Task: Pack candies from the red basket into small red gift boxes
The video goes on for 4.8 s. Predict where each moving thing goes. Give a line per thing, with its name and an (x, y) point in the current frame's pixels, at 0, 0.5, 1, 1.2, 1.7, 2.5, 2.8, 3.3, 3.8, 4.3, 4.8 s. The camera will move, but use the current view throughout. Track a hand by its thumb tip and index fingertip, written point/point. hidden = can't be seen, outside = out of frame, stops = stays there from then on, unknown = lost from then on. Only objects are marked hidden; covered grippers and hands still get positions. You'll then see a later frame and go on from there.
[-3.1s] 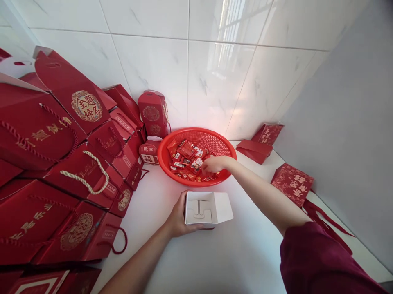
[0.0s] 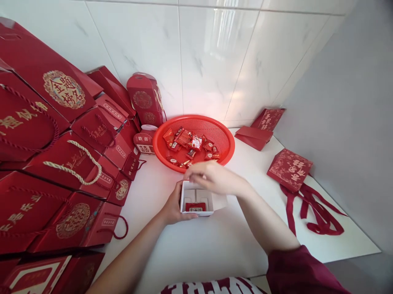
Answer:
dark red candy packet: hidden hidden (202, 148) (206, 167) (200, 184) (194, 201) (191, 201) stops
left hand: (197, 217)/(190, 184) (195, 219)/(190, 184) (198, 226)/(190, 187) (199, 224)/(192, 188) stops
right hand: (195, 177)/(185, 182) (195, 156)/(187, 154) (203, 151)/(195, 147) (204, 176)/(200, 171) (202, 191)/(196, 189) (204, 205)/(207, 211) (203, 205)/(203, 210) (205, 160)/(199, 164) (204, 158)/(206, 156) (202, 173)/(200, 172) (199, 168)/(198, 168)

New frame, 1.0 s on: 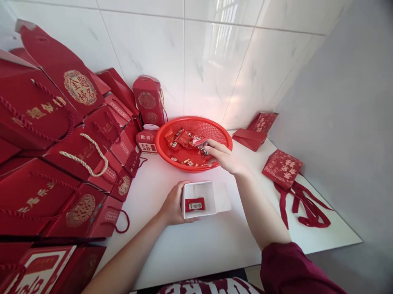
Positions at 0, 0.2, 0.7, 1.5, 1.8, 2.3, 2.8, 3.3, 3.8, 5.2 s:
dark red candy packet: (202, 146) (207, 163) (200, 179) (193, 197) stops
right hand: (204, 147)/(197, 144) (205, 168)/(202, 165) (202, 184)/(197, 182) (204, 199)/(206, 205) (203, 200)/(203, 205) (206, 156)/(200, 160) (203, 157)/(205, 155) (202, 170)/(200, 170) (199, 166)/(197, 167) (205, 147)/(203, 144)

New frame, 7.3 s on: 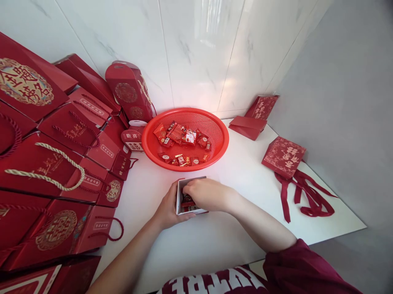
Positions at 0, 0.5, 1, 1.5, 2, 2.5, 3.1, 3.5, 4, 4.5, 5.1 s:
small red gift box with rounded flaps: (191, 198) (192, 198) (193, 199) (193, 198) (197, 200) (197, 208) (196, 225) (191, 217) (110, 120) (129, 114) (131, 122)
small red and gold candy: (195, 193) (195, 197) (195, 197) (198, 199) (201, 201) hidden hidden hidden hidden hidden hidden
left hand: (195, 215)/(186, 182) (195, 216)/(188, 182) (196, 217)/(188, 183) (197, 217)/(188, 182) (162, 195)/(165, 182) (192, 225)/(189, 210) (188, 223)/(188, 210) (195, 230)/(185, 205) (129, 137)/(83, 93) (138, 115)/(117, 97) (139, 116)/(121, 103)
right hand: (193, 197)/(192, 200) (196, 196)/(198, 199) (198, 190)/(197, 194) (198, 195)/(200, 199) (240, 179)/(229, 172) (206, 212)/(207, 210) (205, 220)/(202, 206) (206, 227)/(196, 210) (207, 219)/(203, 203) (193, 195)/(187, 182) (193, 175)/(196, 171)

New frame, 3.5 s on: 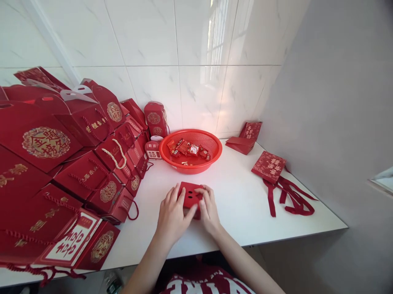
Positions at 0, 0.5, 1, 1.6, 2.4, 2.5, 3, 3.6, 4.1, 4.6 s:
small red gift box with rounded flaps: (192, 198) (154, 128) (156, 130) (156, 135) (154, 138) stops
plain red gift box with window: (240, 145) (240, 145) (240, 145) (240, 145) (240, 145) (240, 145) (240, 145) (240, 145) (240, 144) (243, 134)
left hand: (194, 205)/(188, 189) (161, 137)/(146, 116) (162, 130)/(151, 120) (162, 132)/(152, 124) (161, 131)/(156, 127) (160, 131)/(155, 127) (192, 151)/(193, 138) (215, 214)/(221, 196) stops
right hand: (201, 200)/(196, 192) (203, 199)/(201, 189) (194, 182)/(190, 172) (195, 170)/(198, 169) (197, 170)/(197, 168) (197, 169)/(197, 167) (211, 163)/(211, 153) (228, 147)/(228, 143) (231, 148)/(233, 140) (245, 132)/(245, 132)

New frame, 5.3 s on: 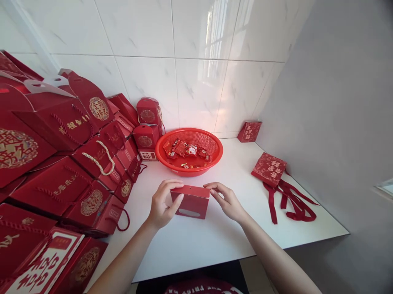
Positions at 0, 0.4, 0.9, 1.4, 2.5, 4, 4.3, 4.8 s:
plain red gift box with window: (191, 202) (212, 196) (231, 144) stops
red gift box with gold floral print: (269, 169) (269, 169) (269, 169) (269, 166) (260, 138) (247, 136) stops
bunch of dark red ribbons: (292, 202) (292, 202) (292, 202) (292, 202) (292, 202) (254, 181) (257, 179) (296, 157)
left hand: (180, 195)/(181, 187) (182, 194)/(181, 181) (194, 208)/(199, 196) stops
right hand: (213, 191)/(206, 190) (220, 190)/(223, 191) (248, 165)/(250, 160) (270, 175)/(279, 182) (279, 134)/(276, 135) (255, 179)/(249, 170) (267, 167)/(259, 165) (315, 153)/(306, 147)

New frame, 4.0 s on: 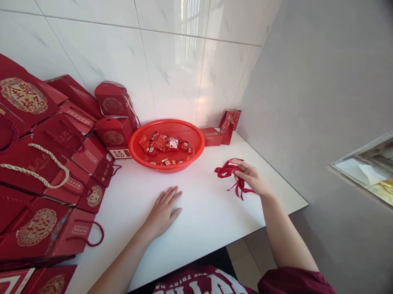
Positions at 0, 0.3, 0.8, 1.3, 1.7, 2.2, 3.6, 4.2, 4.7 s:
red gift box with gold floral print: (227, 127) (227, 127) (227, 127) (227, 127) (227, 127) (227, 127) (224, 128) (221, 170) (162, 209)
bunch of dark red ribbons: (235, 175) (238, 175) (273, 150) (248, 171) (239, 176) (260, 175) (251, 183) stops
right hand: (235, 171)/(230, 163) (247, 159)/(239, 158) (288, 142)/(280, 137) (258, 165)/(254, 164) (238, 182)/(244, 172) (277, 172)/(267, 167) (228, 125)/(230, 125) (235, 153)/(233, 154) (179, 199)/(171, 199)

